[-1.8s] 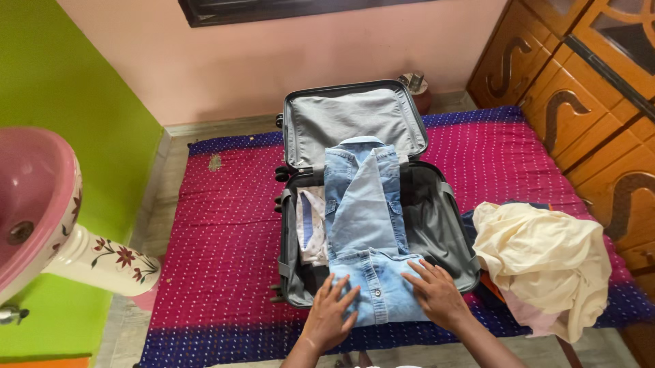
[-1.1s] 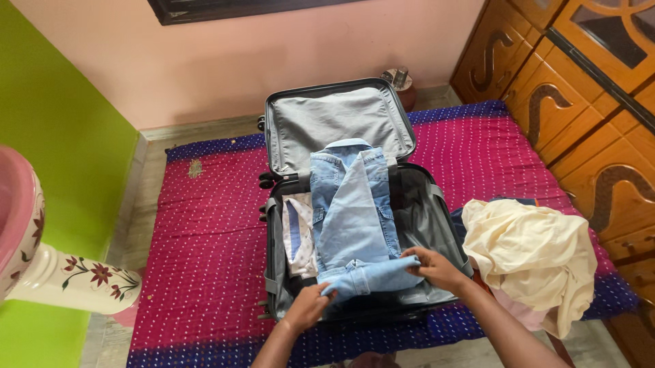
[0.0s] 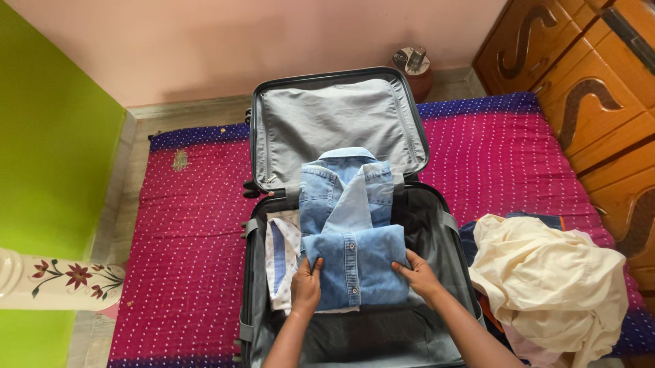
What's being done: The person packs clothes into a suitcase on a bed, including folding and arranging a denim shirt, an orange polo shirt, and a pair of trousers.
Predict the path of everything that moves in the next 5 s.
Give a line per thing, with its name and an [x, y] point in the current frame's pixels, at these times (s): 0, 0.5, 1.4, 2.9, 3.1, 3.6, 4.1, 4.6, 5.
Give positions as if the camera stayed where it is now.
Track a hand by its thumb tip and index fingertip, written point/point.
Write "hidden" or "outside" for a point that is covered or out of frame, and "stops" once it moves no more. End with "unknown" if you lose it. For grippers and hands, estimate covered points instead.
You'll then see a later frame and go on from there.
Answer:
left hand: [320, 259]/[317, 259] [317, 267]/[303, 264] [353, 273]/[357, 244] [314, 348]/[308, 311] [301, 343]/[298, 316] [341, 307]/[339, 274] [346, 279]/[350, 241] [345, 287]/[346, 240] [343, 290]/[340, 244]
right hand: [392, 264]/[390, 253] [389, 263]/[410, 249] [356, 280]/[348, 258] [380, 343]/[381, 298] [400, 323]/[401, 298] [384, 262]/[382, 241] [373, 191]/[405, 163] [366, 183]/[370, 176] [379, 231]/[374, 216]

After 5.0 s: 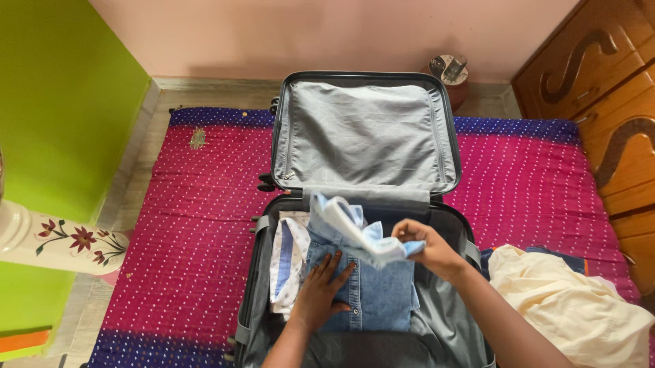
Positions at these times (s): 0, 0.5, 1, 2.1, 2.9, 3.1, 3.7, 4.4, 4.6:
blue denim shirt: [362, 261] [361, 283] [363, 285] [355, 293] [356, 299] [359, 304] [377, 312] [398, 333] [399, 335]
left hand: [348, 311]/[352, 263] [302, 296]/[311, 275] [332, 279]/[312, 273] [312, 305]/[299, 297] [304, 310]/[297, 303] [303, 311]/[298, 302] [324, 315]/[293, 278] [358, 350]/[360, 321] [373, 334]/[366, 313]
right hand: [398, 258]/[395, 240] [418, 312]/[394, 313] [407, 319]/[389, 314] [354, 264]/[356, 245] [353, 285]/[354, 252] [361, 300]/[360, 267] [382, 323]/[372, 282] [427, 331]/[425, 309] [429, 336]/[425, 319]

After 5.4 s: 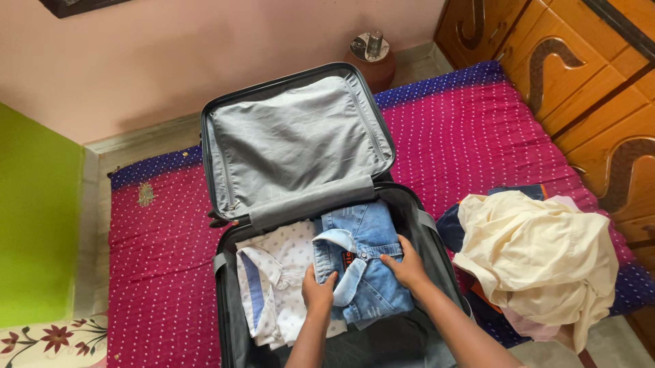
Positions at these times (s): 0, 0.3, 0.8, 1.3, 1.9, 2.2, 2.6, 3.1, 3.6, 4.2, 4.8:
left hand: [335, 274]/[320, 263] [330, 275]/[308, 258] [355, 289]/[349, 257] [355, 299]/[343, 267] [337, 340]/[322, 306] [331, 354]/[316, 317] outside/[333, 340] outside/[382, 346] outside/[473, 361] outside [523, 358]/[518, 338]
right hand: [380, 256]/[393, 236] [377, 260]/[388, 233] [355, 288]/[359, 248] [360, 299]/[363, 258] [365, 333]/[367, 293] [373, 353]/[375, 312] outside/[405, 337] outside/[447, 351] outside outside/[549, 355] [510, 331]/[504, 319]

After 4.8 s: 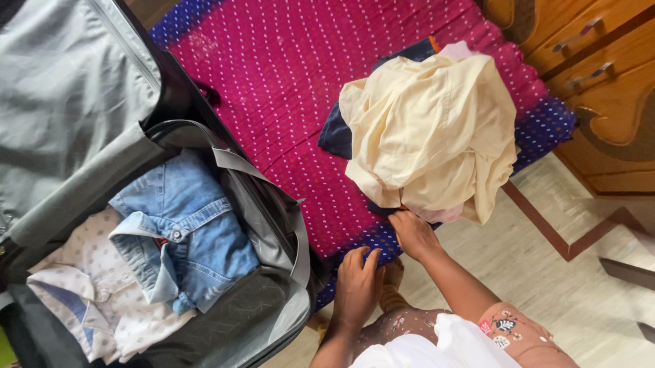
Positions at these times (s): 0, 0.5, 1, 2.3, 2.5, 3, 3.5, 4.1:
orange and navy polo shirt: [387, 209] [384, 213] [390, 209] [398, 203] [401, 229] [416, 324] outside hidden
left hand: [381, 269]/[376, 249] [381, 248]/[376, 231] [380, 252]/[375, 235] [397, 244]/[389, 175] [406, 255]/[396, 196] [397, 253]/[386, 211] [264, 258]/[258, 198] unknown
right hand: [397, 229]/[391, 218] [395, 216]/[389, 201] [402, 211]/[402, 206] [413, 213]/[408, 195] [405, 225]/[397, 201] [389, 221]/[373, 189] unknown

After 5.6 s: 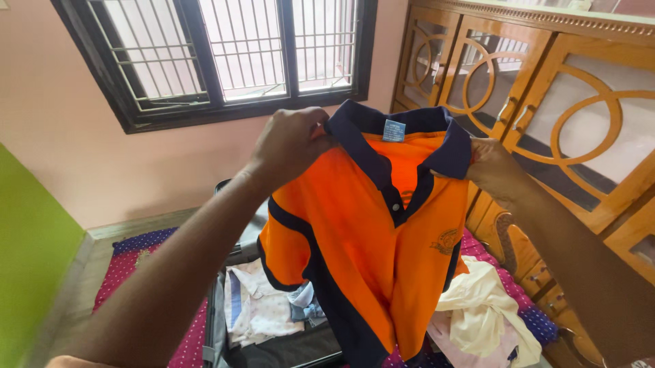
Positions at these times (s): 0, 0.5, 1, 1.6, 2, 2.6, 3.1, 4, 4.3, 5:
orange and navy polo shirt: [368, 230] [346, 226] [314, 274] [350, 343] [324, 343] [310, 312] [310, 323] [317, 332] [317, 337] [313, 332]
left hand: [340, 141]/[330, 129] [281, 105]/[251, 91] [183, 212]/[176, 174] [68, 317]/[68, 319] [152, 293]/[146, 290] [198, 260]/[199, 257] [228, 278]/[222, 266] outside outside outside
right hand: [440, 172]/[437, 155] [414, 167]/[397, 144] [422, 183]/[410, 171] [446, 190]/[432, 186] [398, 203]/[396, 201] [373, 214]/[376, 211] [363, 261]/[364, 239] [402, 346]/[414, 322] [401, 350]/[415, 325] [398, 339]/[413, 320]

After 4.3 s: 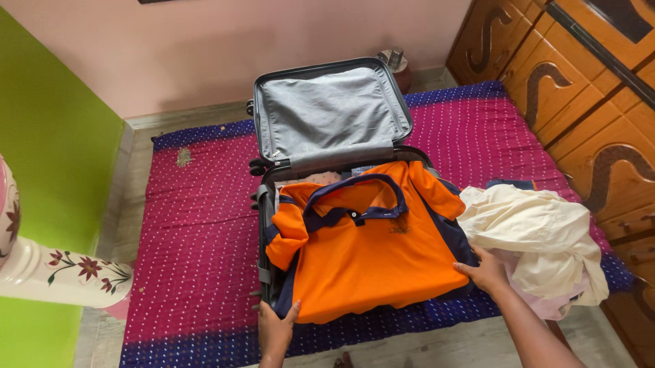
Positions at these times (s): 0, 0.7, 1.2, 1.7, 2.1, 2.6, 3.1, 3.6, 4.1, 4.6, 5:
orange and navy polo shirt: [368, 245] [365, 241] [362, 238] [370, 258] [371, 265] [375, 288] [384, 302] [386, 301] [385, 299] [385, 291] [388, 277]
left hand: [300, 302]/[260, 302] [301, 295]/[264, 294] [300, 300]/[262, 293] [298, 331]/[282, 316] [302, 333]/[296, 322] outside outside outside outside outside outside/[261, 367]
right hand: [453, 266]/[470, 244] [451, 256]/[471, 239] [451, 247]/[450, 255] [456, 294]/[458, 287] [461, 309]/[460, 298] [480, 360]/[491, 337] [502, 353]/[493, 345] outside/[498, 358] [511, 346]/[507, 335] [521, 304]/[518, 279] [528, 280]/[517, 269]

